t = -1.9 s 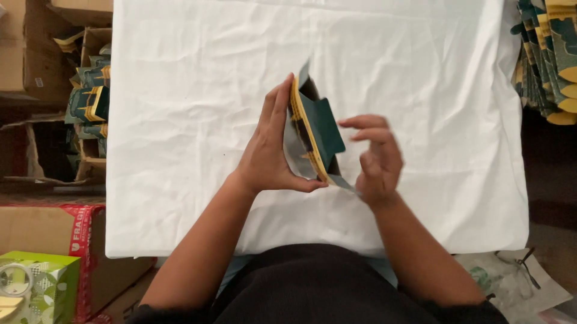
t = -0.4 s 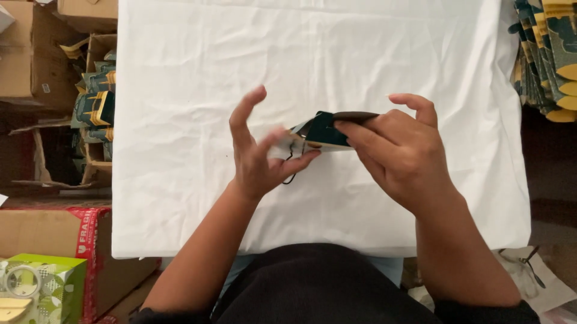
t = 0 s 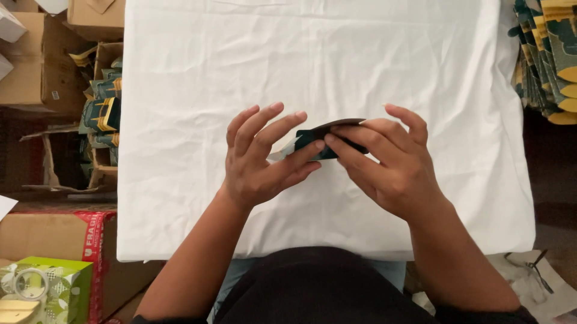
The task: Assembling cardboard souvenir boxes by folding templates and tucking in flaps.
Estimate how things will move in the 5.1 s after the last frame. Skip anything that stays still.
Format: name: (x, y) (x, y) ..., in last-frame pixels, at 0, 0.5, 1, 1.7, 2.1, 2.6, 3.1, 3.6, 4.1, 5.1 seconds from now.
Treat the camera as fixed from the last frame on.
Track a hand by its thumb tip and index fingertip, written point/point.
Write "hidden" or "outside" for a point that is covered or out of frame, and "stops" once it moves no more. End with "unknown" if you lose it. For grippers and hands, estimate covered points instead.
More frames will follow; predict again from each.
green and yellow cardboard souvenir box: (326, 140) (321, 148) (323, 145) (317, 147) (323, 153) (327, 153) (331, 157) (334, 155) (333, 158) (319, 141)
left hand: (318, 162)/(321, 143) (310, 165)/(312, 155) (305, 157)/(309, 149) (327, 155)/(311, 144) (330, 163)/(318, 153) (317, 166)/(322, 155) (323, 175)/(330, 167) (327, 173)/(334, 168) (331, 181)/(332, 168) (312, 156)/(295, 111)
right hand: (341, 144)/(330, 140) (344, 152)/(338, 159) (352, 147)/(345, 157) (359, 176)/(353, 162) (351, 183)/(350, 177) (339, 167)/(343, 143) (334, 177)/(353, 173) (343, 167)/(338, 157) (348, 162)/(335, 156) (343, 164)/(330, 148)

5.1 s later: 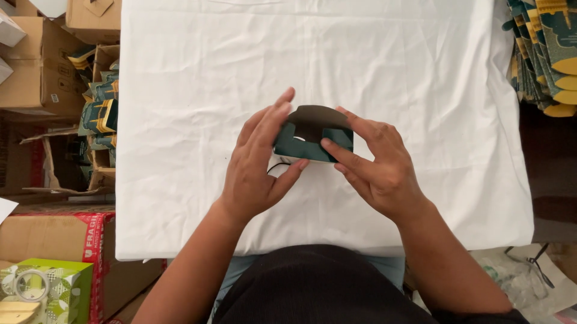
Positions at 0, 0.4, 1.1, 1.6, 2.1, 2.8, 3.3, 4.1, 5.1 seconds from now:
green and yellow cardboard souvenir box: (313, 138) (313, 139) (328, 146) (323, 149) (319, 150) (312, 156) (311, 159) (306, 148) (305, 165)
left hand: (306, 153)/(287, 108) (302, 156)/(297, 125) (316, 159)/(318, 146) (315, 166)/(314, 143) (304, 163)/(307, 146) (306, 175)/(307, 153) (300, 185)/(303, 160) (300, 175)/(297, 167) (319, 185)/(305, 159)
right hand: (338, 160)/(324, 144) (336, 158)/(321, 144) (323, 150)/(323, 138) (335, 142)/(338, 146) (327, 158)/(330, 161) (312, 170)/(319, 168) (311, 172)/(317, 169) (309, 171)/(311, 170) (320, 192)/(323, 161)

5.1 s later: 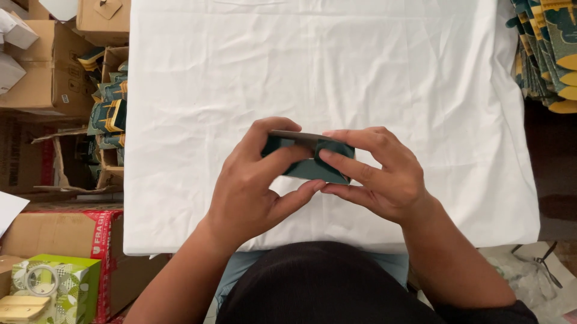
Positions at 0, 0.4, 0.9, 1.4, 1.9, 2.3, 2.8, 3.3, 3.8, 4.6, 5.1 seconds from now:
green and yellow cardboard souvenir box: (308, 158) (308, 158) (307, 154) (312, 153) (340, 134) (330, 171) (339, 177) (335, 157) (324, 135) (333, 136) (341, 148)
left hand: (322, 178)/(309, 152) (322, 185)/(312, 169) (314, 186)/(283, 133) (307, 169)/(286, 126) (352, 208)/(304, 87) (348, 218)/(326, 127) (346, 228)/(341, 164) (353, 179)/(338, 132) (349, 168)/(322, 111) (310, 158)/(304, 135) (317, 174)/(318, 153)
right hand: (324, 185)/(326, 155) (324, 180)/(323, 152) (333, 175)/(356, 132) (337, 175)/(333, 155) (326, 194)/(355, 160) (347, 202)/(360, 151) (361, 176)/(393, 153) (353, 152)/(358, 128) (312, 190)/(337, 112) (363, 154)/(373, 131) (361, 180)/(356, 156)

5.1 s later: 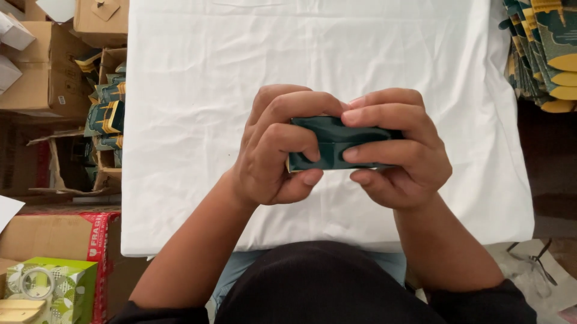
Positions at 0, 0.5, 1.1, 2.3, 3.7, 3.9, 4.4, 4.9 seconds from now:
green and yellow cardboard souvenir box: (338, 143) (333, 145) (330, 89) (319, 144) (311, 144) (313, 143) (311, 141) (321, 142)
left hand: (315, 169)/(315, 148) (313, 175)/(301, 159) (258, 121)/(239, 103) (307, 163)/(294, 134) (306, 163)/(293, 134) (306, 164)/(293, 134) (307, 164)/(293, 133) (311, 166)/(293, 131)
right hand: (358, 175)/(352, 152) (360, 178)/(369, 153) (376, 98)/(415, 47) (351, 182)/(351, 164) (328, 157)/(320, 143) (336, 158)/(332, 134) (340, 131)/(335, 126) (335, 152)/(329, 135)

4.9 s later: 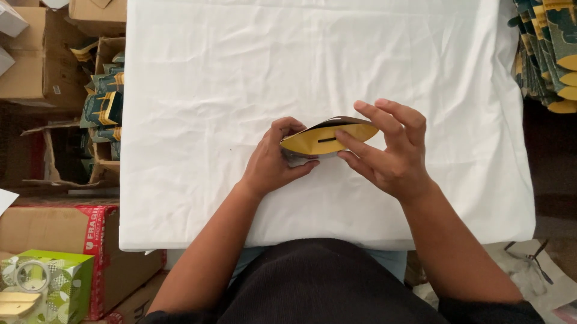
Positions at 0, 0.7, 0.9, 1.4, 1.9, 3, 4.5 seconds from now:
green and yellow cardboard souvenir box: (326, 139) (324, 136) (327, 125) (323, 96) (324, 99) (319, 103) (315, 93)
left hand: (315, 163)/(298, 127) (310, 146)/(305, 145) (308, 137)/(301, 131) (306, 100)/(285, 45) (317, 101)/(313, 98) (317, 101)/(322, 102) (255, 24)/(266, 41)
right hand: (342, 150)/(337, 132) (351, 142)/(350, 133) (351, 133)/(352, 123) (348, 101)/(366, 60) (334, 98)/(345, 93) (327, 93)/(335, 97) (321, 91)/(331, 28)

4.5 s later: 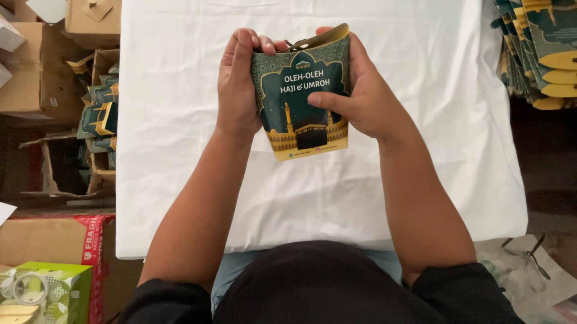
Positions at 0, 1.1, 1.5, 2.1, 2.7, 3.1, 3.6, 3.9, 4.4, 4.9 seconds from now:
green and yellow cardboard souvenir box: (304, 97) (308, 110) (307, 112) (295, 99) (141, 71) (81, 59) hidden hidden hidden hidden
green and yellow cardboard box template: hidden hidden hidden hidden hidden hidden hidden (576, 52) (563, 33) (553, 21)
left hand: (243, 33)/(255, 49) (246, 25)/(261, 54) (250, 24)/(264, 53) (228, 35)/(248, 55) (157, 105)/(139, 100) (71, 83)/(53, 107) (290, 67)/(284, 55) (316, 75)/(312, 66) (303, 73)/(302, 71) (304, 73)/(304, 74)
right hand: (310, 95)/(317, 34) (371, 35)/(354, 51) (369, 37)/(357, 57) (312, 100)/(315, 83) (313, 132)/(319, 100) (293, 157)/(298, 120) (311, 137)/(307, 117) (430, 74)/(447, 63) (545, 41)/(571, 25) outside

